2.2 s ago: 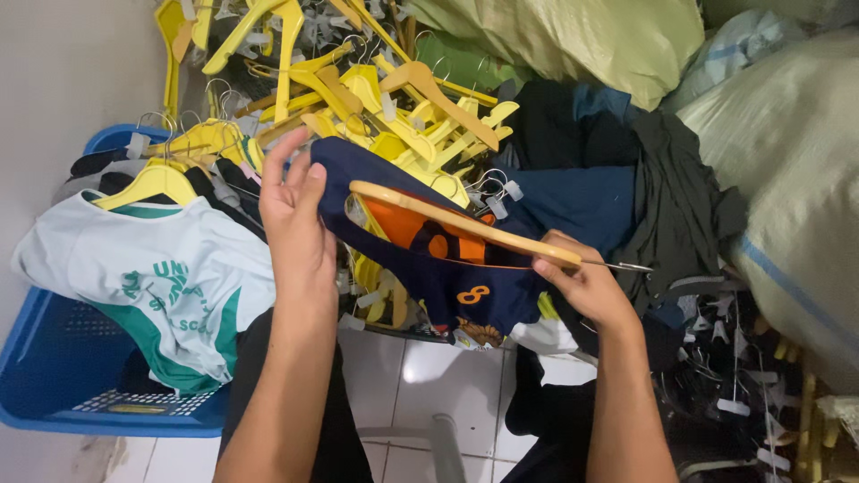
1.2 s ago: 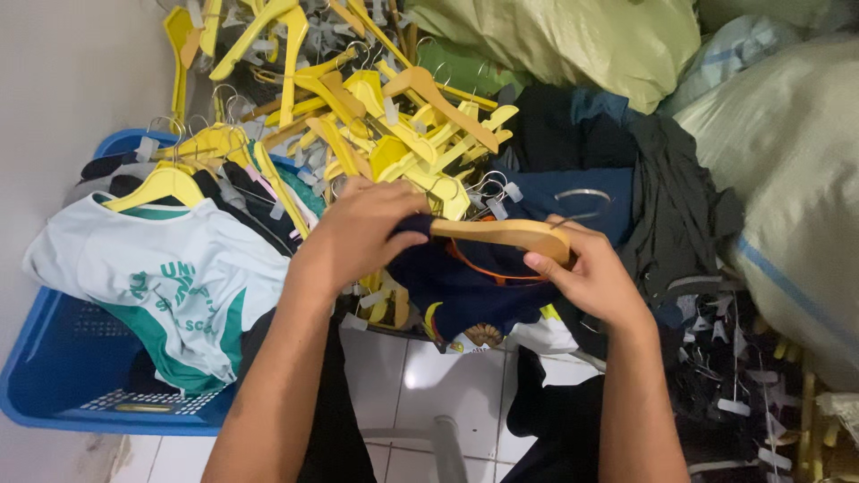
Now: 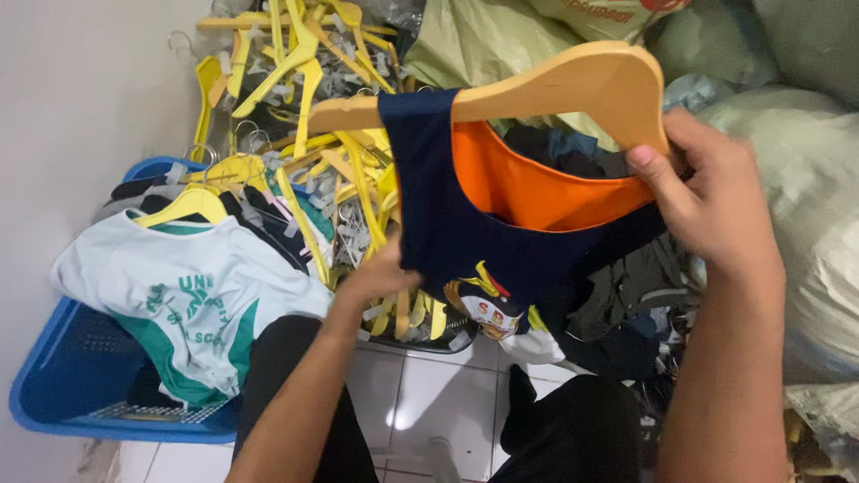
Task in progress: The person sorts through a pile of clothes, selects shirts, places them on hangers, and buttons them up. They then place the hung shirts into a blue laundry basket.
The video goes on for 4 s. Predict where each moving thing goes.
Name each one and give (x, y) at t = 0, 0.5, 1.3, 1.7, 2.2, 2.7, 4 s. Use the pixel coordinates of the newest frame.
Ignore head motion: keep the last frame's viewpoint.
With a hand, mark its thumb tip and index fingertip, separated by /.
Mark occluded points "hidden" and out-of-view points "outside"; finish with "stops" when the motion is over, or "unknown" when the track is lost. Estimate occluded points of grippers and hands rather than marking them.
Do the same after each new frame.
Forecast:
navy and orange jersey: (490, 255) (538, 227) (473, 254) (471, 241) (469, 262) (471, 273) (573, 218)
wooden hanger: (604, 81) (684, 72) (540, 204) (500, 218) (501, 224) (518, 219) (806, 78)
left hand: (423, 276)/(421, 214) (476, 242)/(466, 204) (421, 268)/(434, 244) (444, 281)/(464, 257) (443, 265)/(442, 247) (421, 271)/(424, 232) (493, 285)/(465, 196)
right hand: (631, 149)/(646, 153) (670, 148)/(662, 154) (527, 248)/(536, 230) (465, 261)/(471, 256) (487, 275)/(492, 272) (496, 275)/(502, 272) (750, 101)/(743, 92)

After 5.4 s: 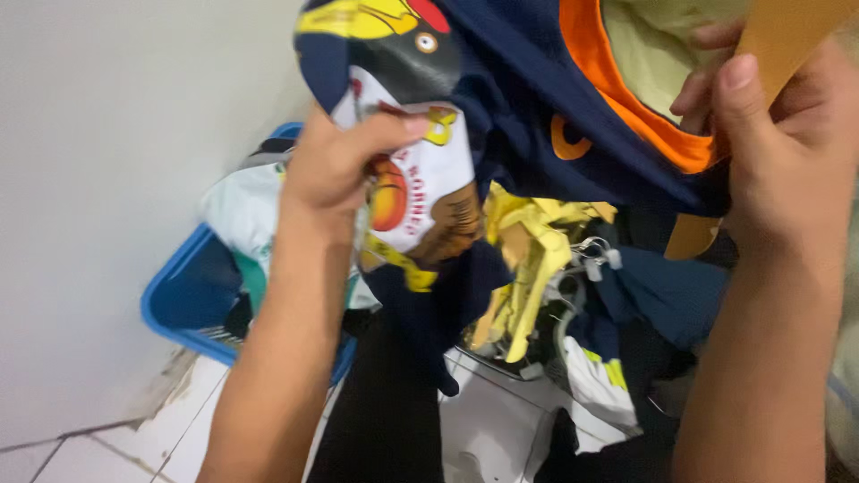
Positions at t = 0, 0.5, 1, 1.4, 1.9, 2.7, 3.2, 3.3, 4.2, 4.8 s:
navy and orange jersey: (497, 134) (290, 190) (285, 230) (296, 229) (296, 224) (300, 227) (298, 245) stops
wooden hanger: (792, 34) (403, 9) (339, 122) (348, 129) (345, 127) (340, 147) stops
left hand: (410, 135)/(418, 74) (223, 223)/(222, 199) (264, 280)/(222, 242) (305, 297)/(283, 254) (286, 291)/(264, 276) (328, 266)/(325, 259) (513, 286)/(514, 279) (542, 304)/(542, 297) (707, 371)/(690, 330) (691, 331)/(681, 320)
right hand: (724, 63)/(709, 63) (418, 101)/(417, 101) (354, 164)/(352, 172) (364, 162)/(370, 151) (359, 161)/(369, 160) (396, 209)/(404, 191) (579, 339)/(579, 334) (599, 356)/(600, 350) (750, 369)/(745, 359) (687, 379)/(729, 352)

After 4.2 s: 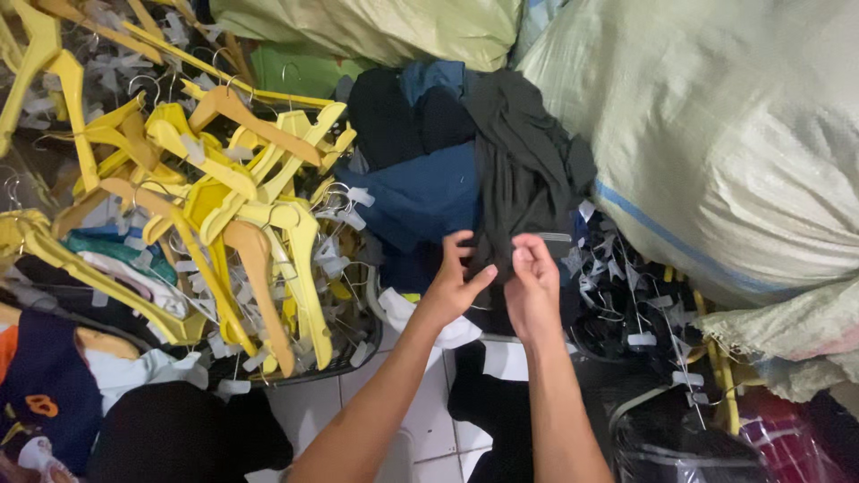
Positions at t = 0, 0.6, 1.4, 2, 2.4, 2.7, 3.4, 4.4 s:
dark grey polo shirt: (521, 174) (487, 202) (367, 326) (361, 301) (349, 316) (347, 308) (333, 312) (329, 319)
yellow hanger: (208, 208) (208, 208) (208, 208) (208, 208) (208, 208) (208, 208) (206, 234) (286, 233)
left hand: (492, 270)/(469, 233) (433, 263)/(427, 252) (292, 404)/(278, 341) (244, 341)/(228, 289) (252, 322)/(233, 287) (251, 324)/(245, 283) (223, 305)/(199, 264) (239, 325)/(236, 286)
right hand: (517, 250)/(514, 240) (475, 293)/(490, 249) (372, 345)/(357, 309) (324, 310)/(311, 263) (274, 228)/(285, 194) (237, 232)/(207, 189) (231, 230)/(197, 222) (306, 234)/(294, 224)

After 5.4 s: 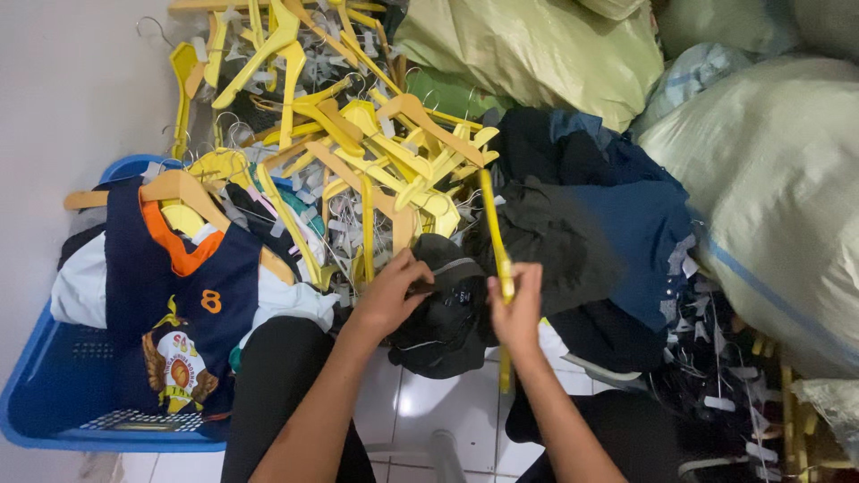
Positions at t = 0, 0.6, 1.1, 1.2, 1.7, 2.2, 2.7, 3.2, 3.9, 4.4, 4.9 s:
dark grey polo shirt: (476, 288) (474, 287) (478, 295) (479, 293) (480, 279) (472, 285) (485, 271) (484, 287) (495, 287) (495, 296) (497, 299)
yellow hanger: (503, 268) (505, 274) (566, 254) (559, 253) (604, 260) (502, 282) (568, 272) (543, 287) (530, 294) (528, 289) (536, 279)
left hand: (427, 294)/(428, 278) (406, 276)/(398, 263) (445, 292)/(439, 285) (444, 278)/(438, 267) (423, 237)/(443, 227) (431, 217)/(438, 194) (418, 200)/(431, 169) (398, 190)/(403, 162) (395, 203)/(415, 169) (443, 252)/(452, 241) (443, 270)/(453, 250)
right hand: (492, 276)/(509, 273) (483, 289)/(511, 271) (531, 274)/(565, 240) (524, 271)/(557, 243) (589, 256)/(571, 247) (478, 281)/(484, 272) (534, 269)/(529, 263) (520, 297)/(514, 296) (517, 300)/(520, 296) (510, 297)/(515, 294) (524, 286)/(523, 287)

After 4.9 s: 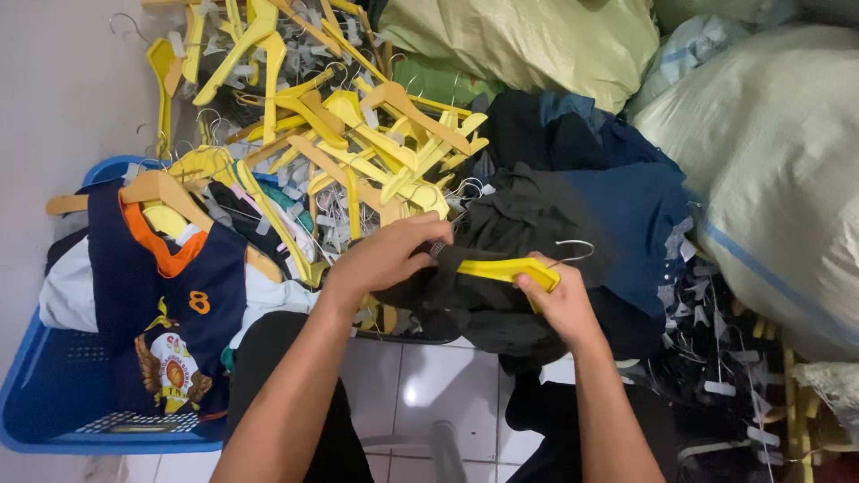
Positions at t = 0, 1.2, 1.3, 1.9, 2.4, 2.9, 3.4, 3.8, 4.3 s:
dark grey polo shirt: (490, 293) (474, 304) (472, 291) (466, 268) stops
yellow hanger: (530, 271) (550, 227) (525, 195) (482, 166) (480, 176) stops
left hand: (433, 265)/(442, 244) (394, 283)/(388, 263) (400, 249)/(398, 227) (429, 262)/(430, 254) (434, 255)/(439, 253) (442, 258)/(448, 229) (458, 261)/(450, 250) (454, 263)/(454, 233) (461, 269)/(441, 251)
right hand: (519, 277)/(518, 278) (563, 295)/(555, 283) (554, 271)/(543, 242) (509, 222)/(521, 203) (488, 279)/(495, 291) (485, 259)/(490, 264) (486, 260)/(491, 266) (496, 247)/(495, 260) (470, 272)/(481, 276)

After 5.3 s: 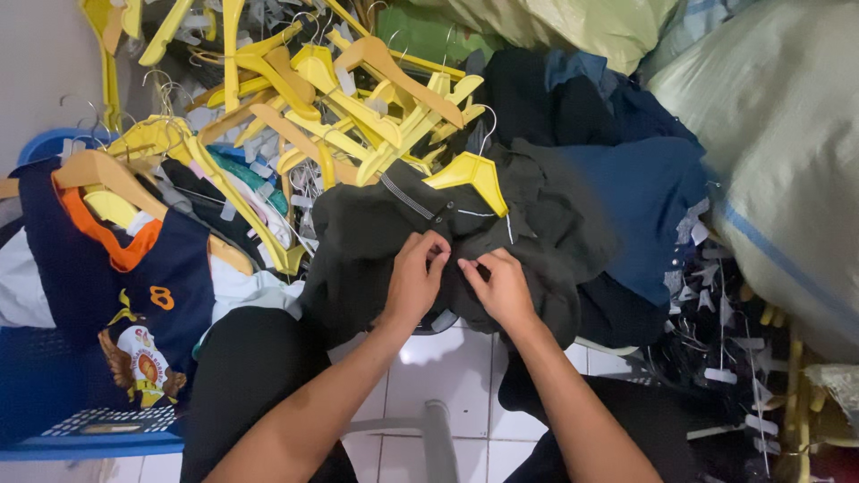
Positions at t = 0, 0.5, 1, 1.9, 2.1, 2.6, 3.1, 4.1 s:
left hand: (446, 256)/(444, 250) (448, 254)/(448, 245) (452, 252)/(450, 247) (458, 257)/(459, 251) (455, 255)/(457, 249) (460, 263)/(460, 249) (456, 259)/(454, 252) (461, 271)/(462, 265)
right hand: (462, 266)/(475, 267) (465, 259)/(472, 264) (460, 265)/(469, 268) (462, 264)/(469, 265) (468, 262)/(467, 264) (468, 262)/(468, 261) (466, 260)/(467, 256) (489, 246)/(496, 263)

